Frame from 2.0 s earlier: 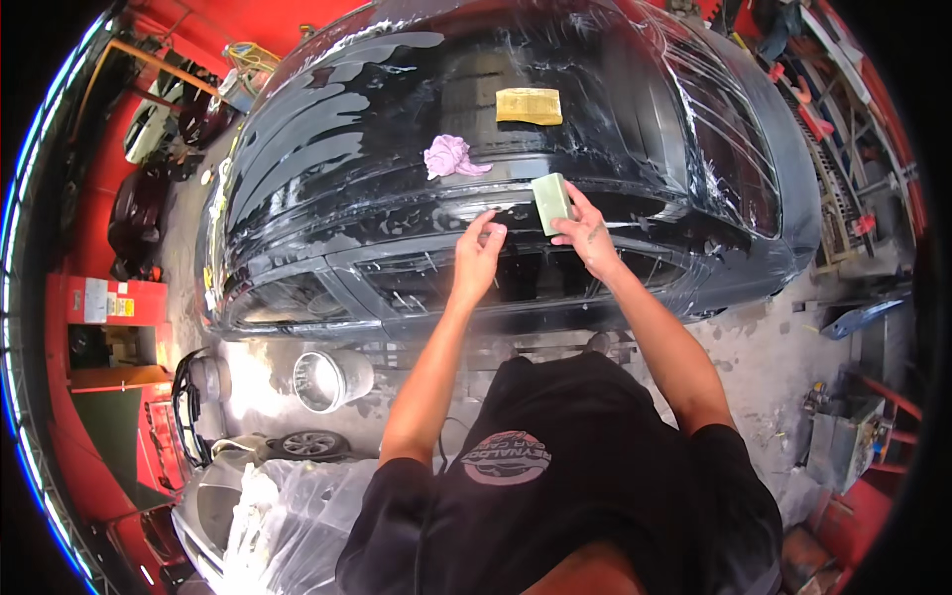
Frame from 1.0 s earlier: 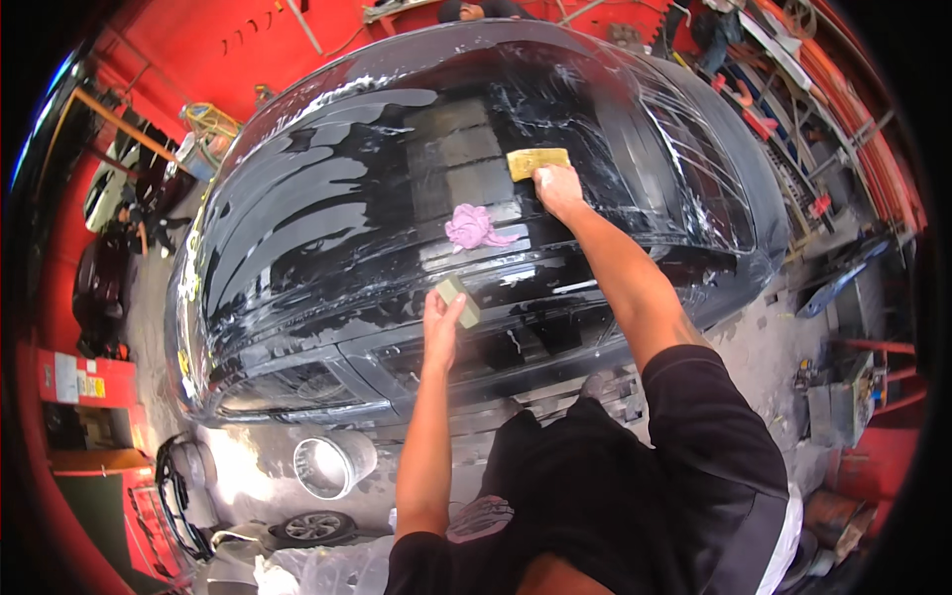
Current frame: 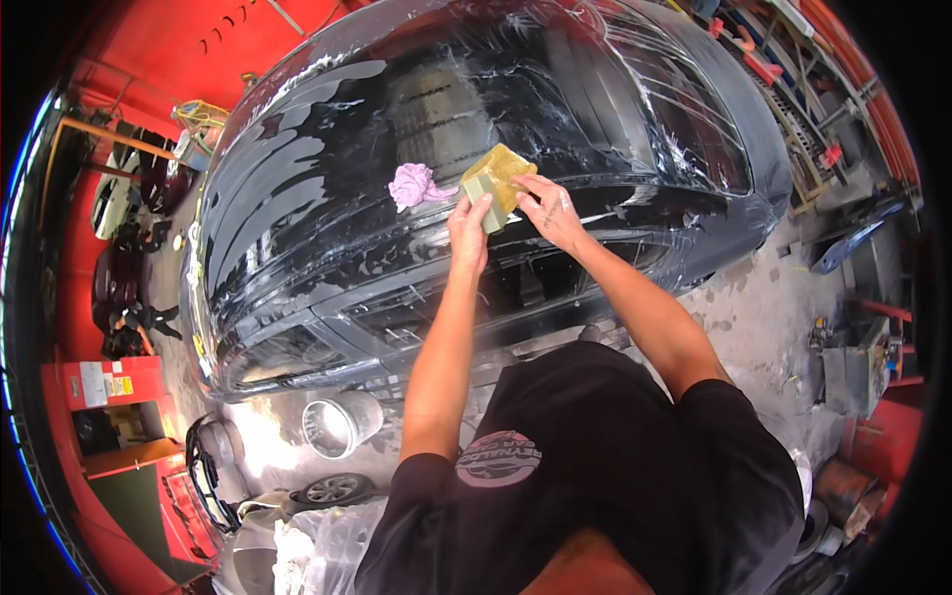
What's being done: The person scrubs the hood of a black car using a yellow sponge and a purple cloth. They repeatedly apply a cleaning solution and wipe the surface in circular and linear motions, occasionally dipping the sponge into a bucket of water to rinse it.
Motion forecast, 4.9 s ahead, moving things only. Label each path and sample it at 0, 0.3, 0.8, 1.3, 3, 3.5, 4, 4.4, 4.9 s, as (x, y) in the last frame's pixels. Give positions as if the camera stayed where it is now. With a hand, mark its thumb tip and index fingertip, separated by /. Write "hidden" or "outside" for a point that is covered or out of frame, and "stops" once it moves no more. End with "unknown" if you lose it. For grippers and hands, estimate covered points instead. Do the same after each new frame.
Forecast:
pale green sanding block: (483, 199) (514, 191) (506, 192) (487, 198) hidden hidden hidden (355, 280) (513, 265)
yellow sandpaper sheet: (503, 174) (510, 161) (482, 194) (472, 207) hidden hidden hidden (379, 245) (520, 286)
left hand: (488, 196)/(488, 184) (523, 209)/(498, 180) (485, 206)/(457, 180) (454, 201)/(459, 181) unknown
right hand: (518, 200)/(515, 179) (517, 187)/(504, 180) (503, 186)/(497, 162) (487, 215)/(490, 169) (379, 385)/(346, 349) (372, 419)/(340, 386) (393, 417)/(368, 392) (523, 254)/(517, 234) (510, 293)/(516, 232)

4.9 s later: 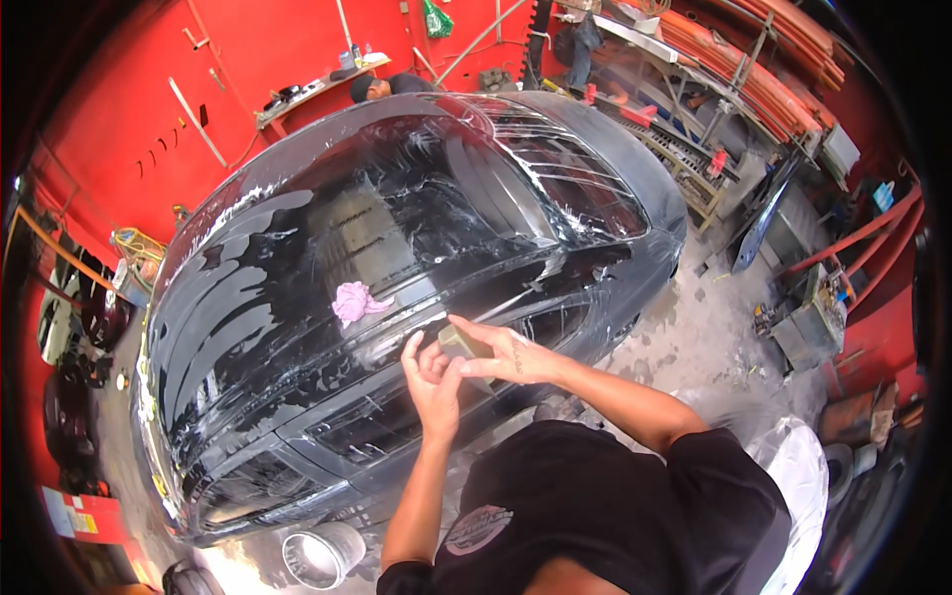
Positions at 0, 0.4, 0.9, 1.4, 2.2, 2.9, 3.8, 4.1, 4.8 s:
pale green sanding block: (457, 348) (498, 330) (412, 262) (388, 246) (358, 226) (409, 272) (308, 253) (310, 248) (272, 254)
yellow sandpaper sheet: (467, 361) (493, 331) (409, 268) (387, 252) (357, 231) (406, 278) (308, 257) (310, 251) (272, 258)
purple cloth: (355, 303) (355, 303) (361, 299) (371, 236) (273, 344) (266, 349) (263, 349) (271, 349) (257, 346)
left hand: (458, 361)/(419, 332) (450, 338)/(431, 314) (373, 294)/(364, 286) (370, 232)/(366, 238) (271, 341)/(259, 334) (264, 346)/(249, 343) (263, 345)/(249, 341) stops
right hand: (460, 369)/(452, 321) (497, 345)/(495, 308) (428, 273)/(404, 252) (371, 267)/(358, 252) (377, 232)/(352, 225) (415, 263)/(387, 266) (330, 254)/(305, 253) (331, 244)/(307, 248) (292, 254)/(271, 254)

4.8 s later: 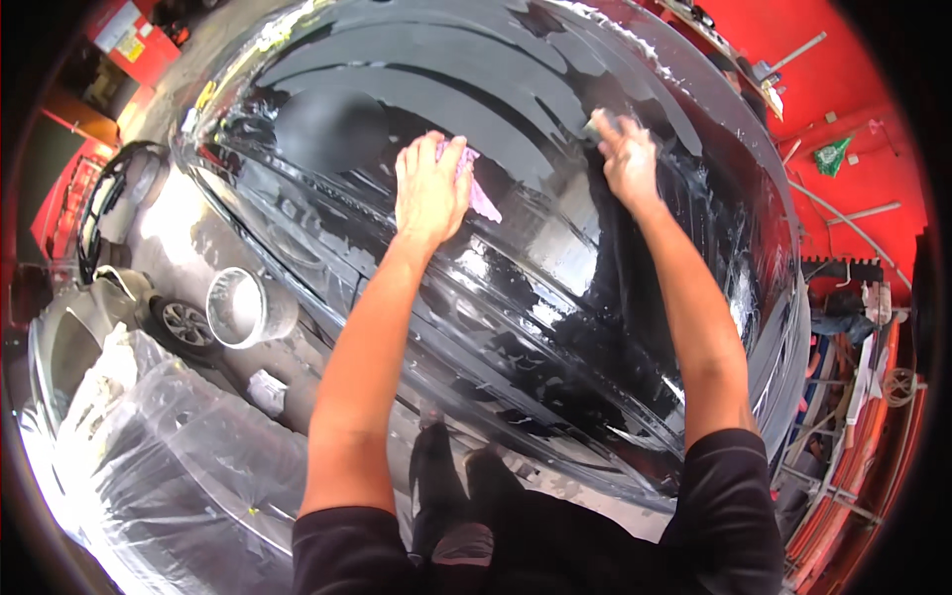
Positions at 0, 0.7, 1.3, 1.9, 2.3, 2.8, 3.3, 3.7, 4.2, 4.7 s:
pale green sanding block: (601, 125) (597, 268) (613, 310) (642, 305) (652, 345) (655, 332) (666, 296) (720, 186) (700, 169) (731, 194)
yellow sandpaper sheet: (595, 126) (588, 271) (605, 311) (633, 306) (645, 343) (647, 331) (659, 295) (717, 186) (696, 168) (728, 194)
purple cloth: (467, 178) (448, 181) (444, 174) (451, 176) (442, 176) (437, 176) (431, 174) (448, 172) stops
left hand: (466, 167)/(457, 139) (448, 167)/(435, 141) (449, 164)/(436, 137) (466, 170)/(440, 139) (445, 170)/(426, 141) (440, 166)/(422, 138) (435, 167)/(419, 138) (445, 164)/(433, 136) stops
right hand: (614, 156)/(601, 123) (614, 290)/(589, 256) (623, 333)/(607, 307) (649, 333)/(631, 308) (654, 349)/(643, 324) (659, 336)/(655, 309) (668, 314)/(668, 285) (721, 207)/(726, 184) (700, 191)/(702, 166) (732, 211)/(735, 188)

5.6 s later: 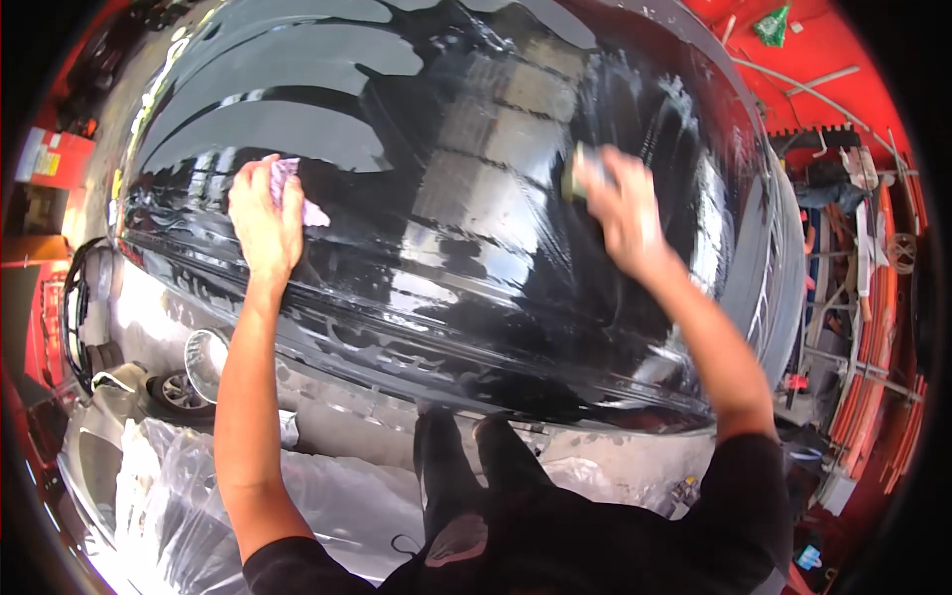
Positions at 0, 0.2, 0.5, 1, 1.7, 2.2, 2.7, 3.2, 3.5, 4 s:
pale green sanding block: (582, 173) (556, 37) (532, 180) (472, 128) (415, 63) (423, 46) (369, 68) (314, 116) (387, 139) (416, 96)
yellow sandpaper sheet: (574, 174) (551, 38) (524, 182) (464, 131) (410, 67) (418, 49) (364, 73) (310, 121) (382, 143) (411, 101)
purple cloth: (289, 187) (305, 175) (291, 186) (264, 189) (151, 238) (151, 238) (282, 163) (237, 167) stops
left hand: (298, 179)/(280, 154) (306, 167)/(289, 143) (302, 177)/(281, 144) (284, 186)/(259, 157) (88, 474)/(36, 364) (165, 446)/(104, 368) (292, 168)/(280, 139) (243, 163)/(225, 146) stops
right hand: (607, 196)/(585, 164) (577, 61)/(561, 26) (550, 196)/(521, 159) (495, 144)/(460, 104) (434, 90)/(416, 53) (445, 75)/(419, 45) (396, 98)/(363, 70) (350, 131)/(311, 114) (422, 162)/(376, 145) (446, 126)/(408, 98)

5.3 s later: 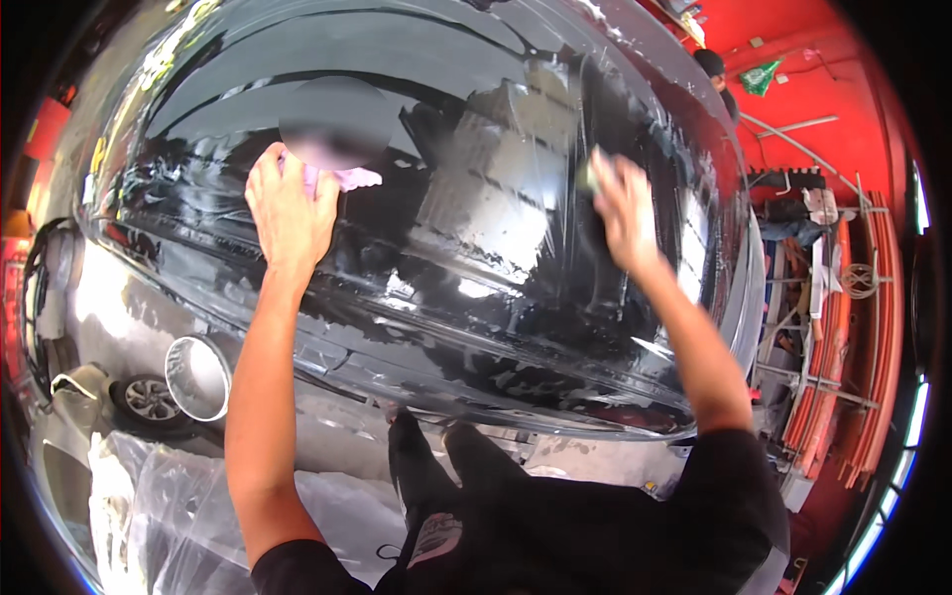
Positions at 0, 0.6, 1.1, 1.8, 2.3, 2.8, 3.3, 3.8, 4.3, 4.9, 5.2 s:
pale green sanding block: (595, 176) (623, 264) (579, 178) (539, 116) (560, 85) (574, 53) (611, 85) (637, 104) (658, 128) (676, 93) (675, 238)
yellow sandpaper sheet: (589, 177) (614, 263) (570, 179) (531, 116) (553, 87) (569, 54) (605, 86) (632, 104) (653, 128) (673, 93) (668, 236)
purple cloth: (327, 173) (331, 172) (328, 172) (336, 167) (337, 164) (337, 167) (336, 168) (328, 171) (322, 171) (320, 165) (306, 174)
left hand: (326, 169)/(310, 142) (324, 167)/(307, 140) (325, 169)/(307, 144) (337, 168)/(319, 138) (343, 171)/(324, 139) (341, 172)/(323, 140) (338, 174)/(320, 145) (333, 171)/(316, 143) (326, 172)/(310, 142) (319, 166)/(305, 139) (307, 175)/(291, 148)
right hand: (604, 198)/(601, 161) (628, 267)/(625, 232) (587, 196)/(579, 160) (558, 141)/(544, 105) (575, 114)/(563, 80) (587, 79)/(580, 51) (619, 110)/(613, 78) (646, 131)/(642, 101) (660, 150)/(660, 120) (674, 108)/(678, 85) (673, 236)/(676, 206)

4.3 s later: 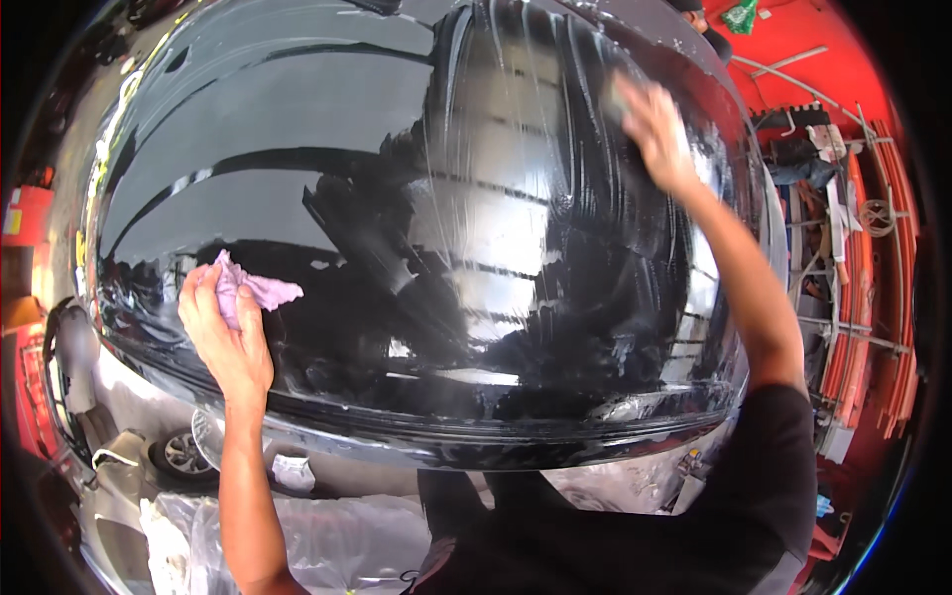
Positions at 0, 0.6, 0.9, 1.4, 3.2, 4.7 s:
pale green sanding block: (617, 98) (631, 46) (664, 233) (667, 228) (678, 73) (699, 212)
yellow sandpaper sheet: (611, 100) (626, 47) (656, 232) (659, 227) (674, 73) (693, 211)
purple cloth: (240, 289) (239, 279) (229, 293) (220, 301) (233, 267) (206, 299)
left hand: (242, 291)/(217, 264) (234, 285)/(212, 260) (228, 297)/(204, 275) (216, 304)/(193, 281) (220, 283)/(204, 257) (201, 300)/(182, 281)
right hand: (626, 125)/(617, 89) (632, 66)/(630, 37) (662, 230)/(660, 194) (668, 227)/(665, 193) (691, 80)/(679, 66) (704, 235)/(702, 208)

